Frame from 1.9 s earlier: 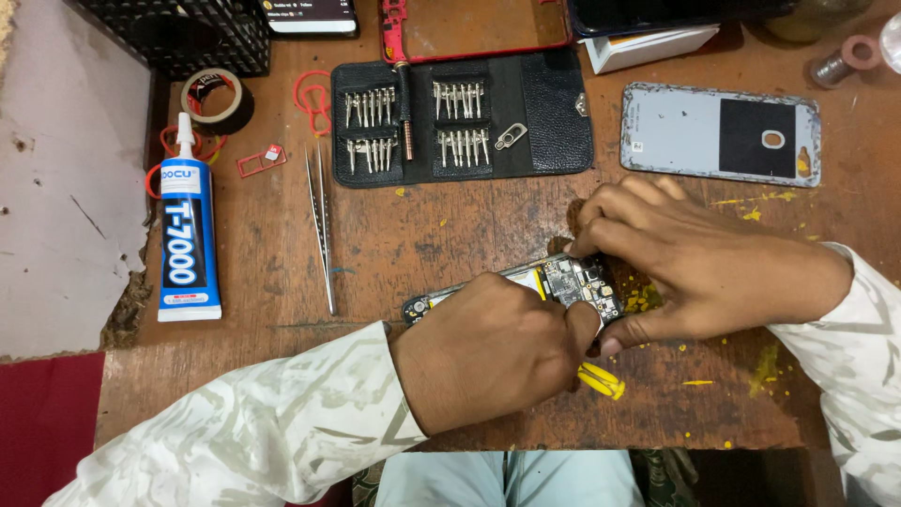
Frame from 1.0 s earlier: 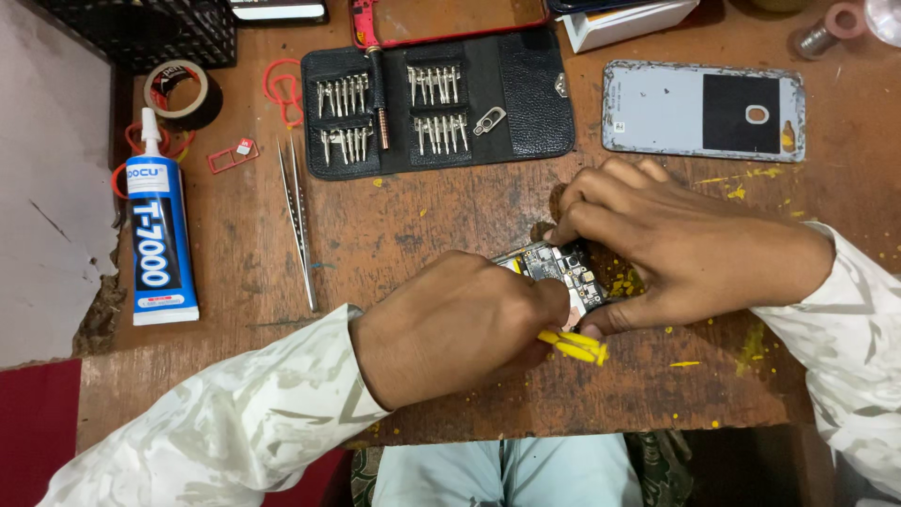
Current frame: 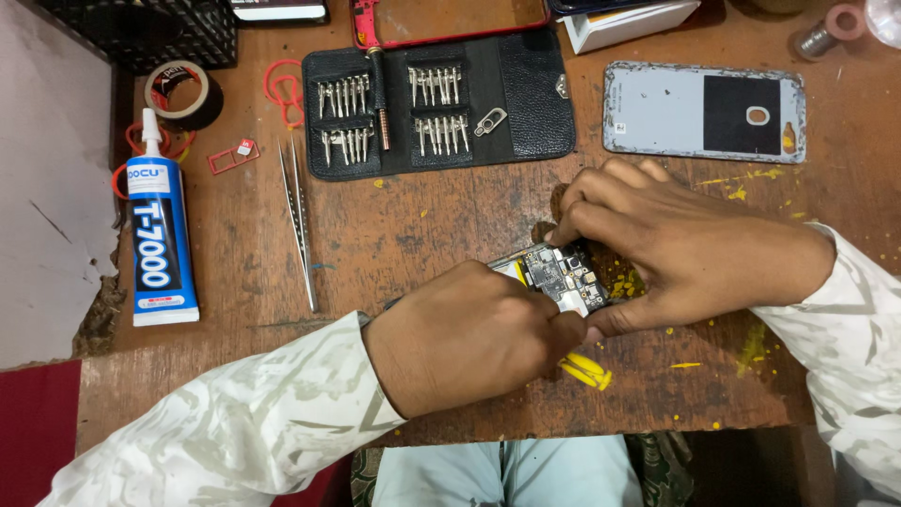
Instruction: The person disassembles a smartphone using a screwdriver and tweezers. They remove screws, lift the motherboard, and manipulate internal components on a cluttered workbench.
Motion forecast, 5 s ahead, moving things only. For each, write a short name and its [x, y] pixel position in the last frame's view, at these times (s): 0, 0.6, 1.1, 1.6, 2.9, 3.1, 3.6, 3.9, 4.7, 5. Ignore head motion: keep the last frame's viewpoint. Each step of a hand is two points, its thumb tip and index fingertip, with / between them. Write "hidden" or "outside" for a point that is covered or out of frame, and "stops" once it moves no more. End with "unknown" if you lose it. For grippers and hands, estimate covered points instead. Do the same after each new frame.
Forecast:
yellow screwdriver: [579, 368] [584, 364] [582, 361] [586, 361] [514, 240] [492, 240] [499, 229] [514, 235] [553, 374] [327, 291]
opened smartphone body with battery: [507, 272] [497, 278] [497, 278] [496, 279] [521, 321] [521, 321] [521, 321] [521, 321] [574, 307] [509, 322]
phone motherboard: [565, 279] [563, 277] [562, 277] [563, 278] [576, 284] [576, 284] [576, 284] [576, 284] [587, 300] [583, 302]
left hand: [552, 352]/[553, 336] [562, 356]/[542, 338] [563, 354]/[539, 332] [561, 347]/[542, 329] [564, 245]/[550, 183] [557, 250]/[543, 184] [564, 267]/[538, 211] [577, 270]/[553, 216] [529, 331]/[539, 274] [331, 315]/[341, 261]
right hand: [595, 340]/[569, 242] [608, 331]/[569, 241] [601, 334]/[572, 241] [606, 334]/[564, 243] [685, 98]/[691, 79] [698, 82]/[710, 54] [685, 104]/[710, 48] [674, 115]/[705, 44] [620, 361]/[543, 234] [612, 357]/[553, 253]

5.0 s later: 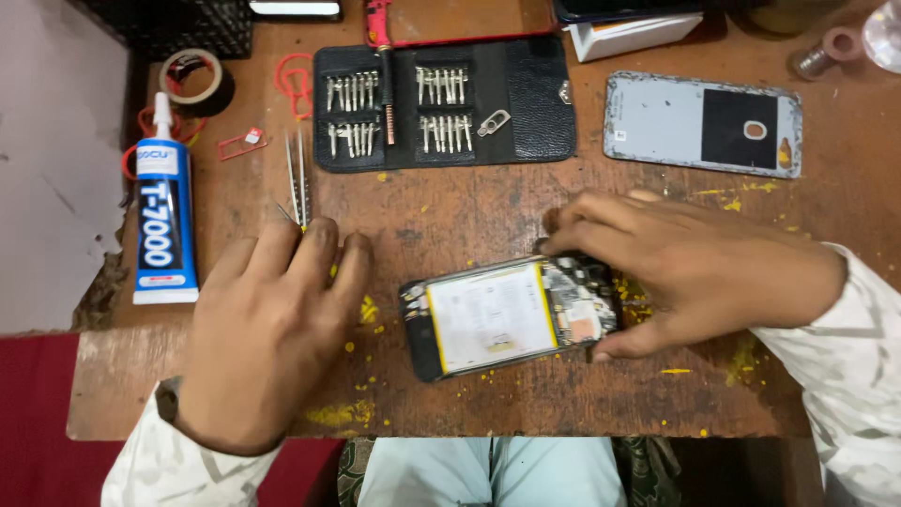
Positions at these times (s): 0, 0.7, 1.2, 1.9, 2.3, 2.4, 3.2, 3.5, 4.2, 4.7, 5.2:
yellow screwdriver: [334, 270] hidden hidden hidden [230, 249] stops
metal tweezers: [300, 190] [272, 167] [261, 188] [300, 202] [571, 412] [563, 401] [525, 356] [528, 362] [528, 354] [526, 349] [526, 344]
opened smartphone body with battery: [507, 315] [507, 278] [493, 269] [499, 266] [495, 261] [496, 263] [501, 254] [500, 254] [498, 251] [494, 251] [490, 248]
phone motherboard: [580, 300] [565, 320] [553, 312] [559, 309] [556, 303] [558, 304] [557, 293] [557, 294] [555, 292] stops
left hand: [335, 295]/[348, 244] [281, 240]/[257, 190] [259, 227]/[244, 186] [288, 302]/[357, 231] [559, 491]/[563, 459] [543, 496]/[528, 449] [486, 410]/[478, 395] [493, 420]/[492, 396] [500, 412]/[495, 392] [505, 425]/[497, 405] [511, 424]/[502, 405]
right hand: [606, 356]/[554, 252] [582, 380]/[512, 235] [586, 361]/[504, 257] [581, 358]/[505, 247] [585, 346]/[512, 245] [589, 345]/[512, 247] [582, 344]/[519, 230] [580, 343]/[520, 227] [579, 343]/[520, 224] [574, 336]/[517, 224] [569, 331]/[516, 229]

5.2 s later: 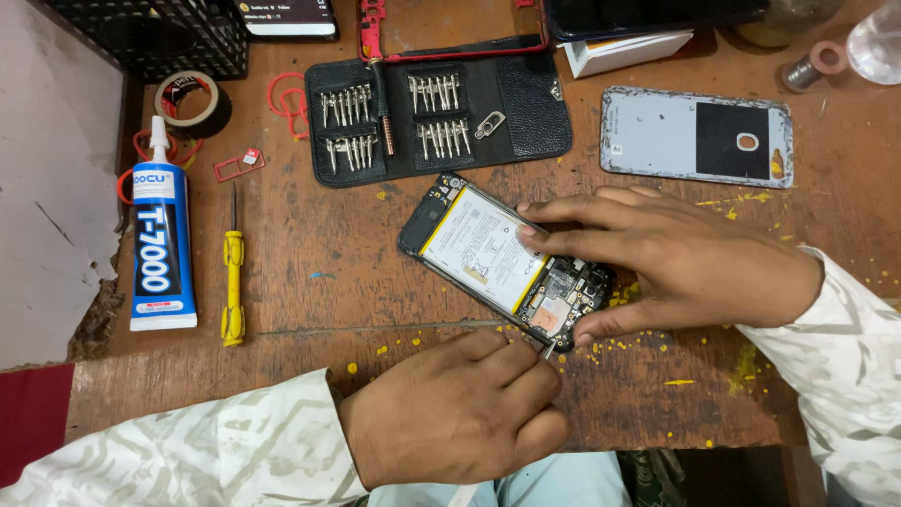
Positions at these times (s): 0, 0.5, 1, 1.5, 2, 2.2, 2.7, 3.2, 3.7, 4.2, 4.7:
metal tweezers: [543, 356] [546, 352] [551, 348] [554, 370] [447, 346] [311, 288] [331, 245] [345, 225] [479, 267] [470, 255] [468, 260]
opened smartphone body with battery: [503, 261] [500, 261] [505, 260] [505, 263] [507, 268] [495, 274] [499, 269] [505, 270] [521, 283] [495, 288] [497, 291]
phone motherboard: [565, 301] [564, 300] [567, 299] [570, 302] [570, 302] [566, 303] [570, 299] [577, 286] [582, 285] [559, 277] [559, 281]
left hand: [533, 439]/[522, 419] [536, 437]/[525, 417] [535, 436]/[529, 418] [531, 432]/[524, 422] [501, 363]/[469, 314] [385, 252]/[411, 219] [375, 201]/[346, 190] [387, 203]/[358, 191] [501, 377]/[520, 244] [498, 364]/[510, 235] [493, 370]/[514, 240]
right hand: [584, 341]/[527, 240] [578, 328]/[532, 240] [578, 322]/[528, 240] [580, 328]/[527, 241] [579, 334]/[524, 243] [591, 331]/[525, 245] [563, 343]/[522, 235] [597, 340]/[531, 226] [613, 350]/[548, 231] [602, 338]/[556, 221] [601, 321]/[563, 229]

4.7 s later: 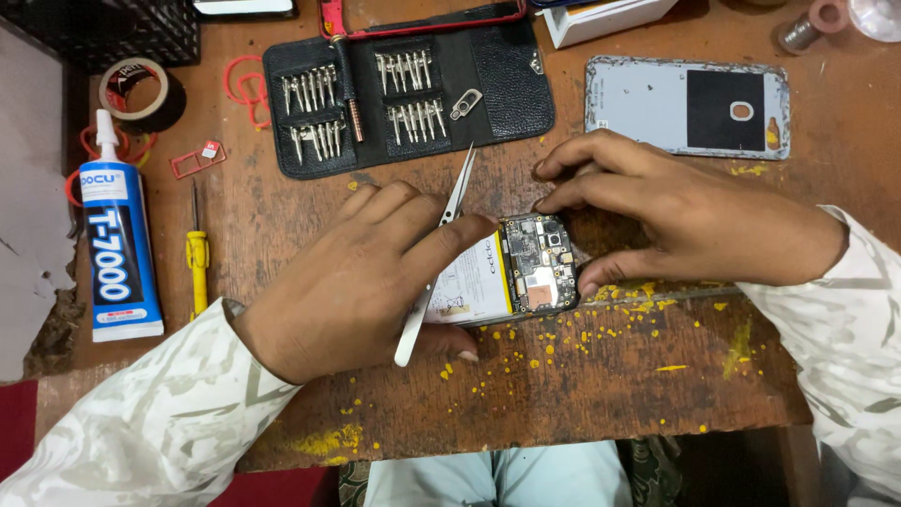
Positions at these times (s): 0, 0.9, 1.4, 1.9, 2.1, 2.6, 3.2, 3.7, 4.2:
metal tweezers: [439, 245] [422, 333] [433, 336] [439, 347] [438, 347] [446, 350] [509, 326] [523, 316] [529, 302]
left hand: [470, 358]/[486, 221] [452, 367]/[466, 338] [453, 362]/[473, 334] [463, 368]/[484, 342] [462, 366]/[484, 339] [467, 366]/[487, 340] [469, 406]/[487, 361] [470, 397]/[493, 344] [477, 390]/[505, 334]
right hand: [583, 302]/[541, 208] [590, 295]/[550, 207] [586, 296]/[545, 208] [586, 300]/[541, 209] [590, 300]/[549, 212] [589, 296]/[549, 210] [595, 322]/[544, 207] [590, 328]/[542, 203] [596, 304]/[536, 207]

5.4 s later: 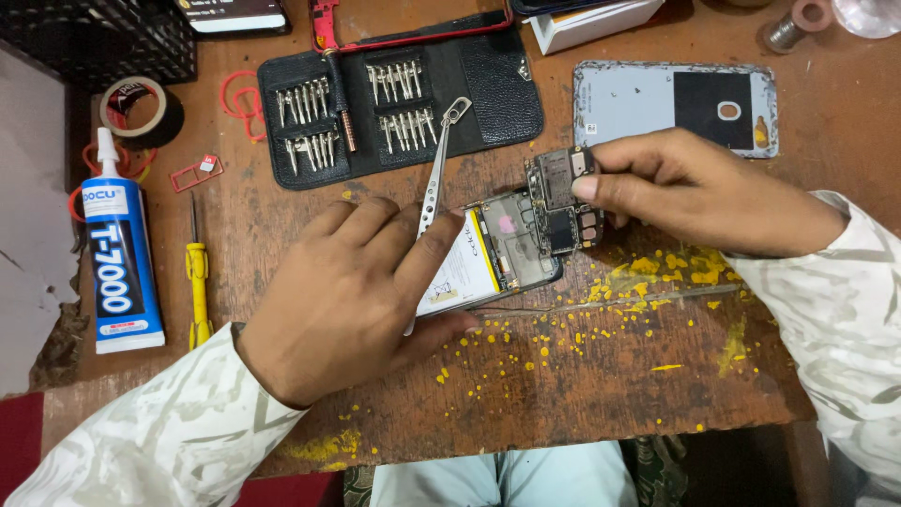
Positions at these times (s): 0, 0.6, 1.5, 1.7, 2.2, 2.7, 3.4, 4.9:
metal tweezers: [428, 214] [429, 221] [441, 224] [440, 216] [444, 219] [449, 231] [449, 224] [443, 297]
opened smartphone body with battery: [465, 265] [468, 263] [467, 269] [466, 268] [465, 270] [468, 278] [476, 275] [485, 325]
phone motherboard: [565, 201] [566, 213] [543, 235] [536, 247] [537, 241] [542, 256] [719, 133] [566, 313]
left hand: [461, 325]/[449, 210] [457, 281]/[454, 224] [470, 331]/[471, 225] [476, 332]/[466, 215] [476, 341]/[473, 218] [482, 361]/[478, 229] [465, 343]/[473, 210] [471, 343]/[478, 292]
right hand: [580, 194]/[606, 229] [583, 205]/[585, 230] [584, 241]/[564, 211] [575, 270]/[548, 219] [588, 288]/[524, 184] [596, 282]/[543, 208] [775, 181]/[707, 81] [606, 323]/[540, 274]

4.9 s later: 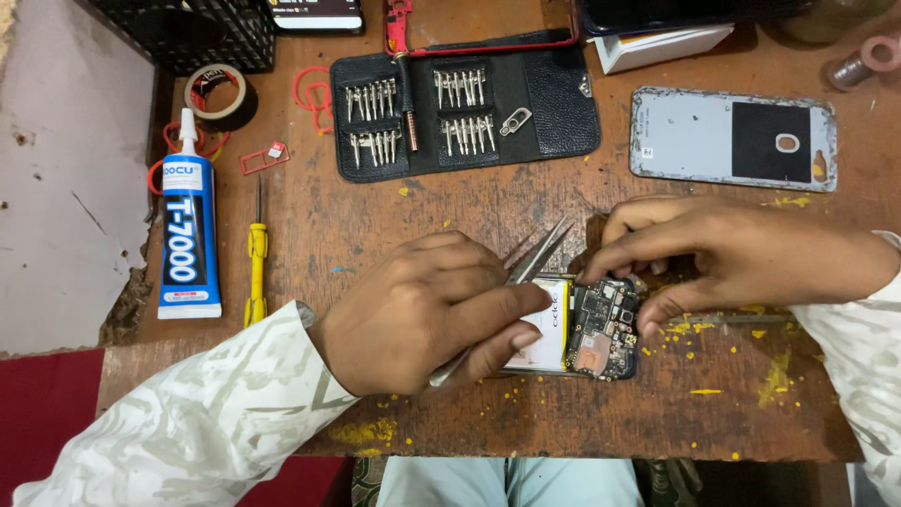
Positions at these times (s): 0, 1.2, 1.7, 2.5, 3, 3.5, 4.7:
metal tweezers: [507, 293] [505, 292] [471, 322] [526, 321] [504, 271] [471, 231] [489, 270]
opened smartphone body with battery: [538, 327] [525, 325] [522, 337] [517, 357] [526, 349] stops
phone motherboard: [604, 328] [592, 323] [597, 322] [602, 327] [600, 293] [575, 258] [592, 266]
left hand: [530, 340]/[542, 292] [516, 317]/[531, 279] [575, 307]/[585, 261] [571, 378]/[524, 315] [571, 311]/[569, 234] [540, 270]/[543, 184] [549, 286]/[563, 210]
right hand: [651, 339]/[585, 285] [631, 334]/[572, 277] [642, 344]/[583, 277] [616, 390]/[576, 270] [621, 353]/[585, 227] [608, 318]/[656, 177] [619, 294]/[623, 305]

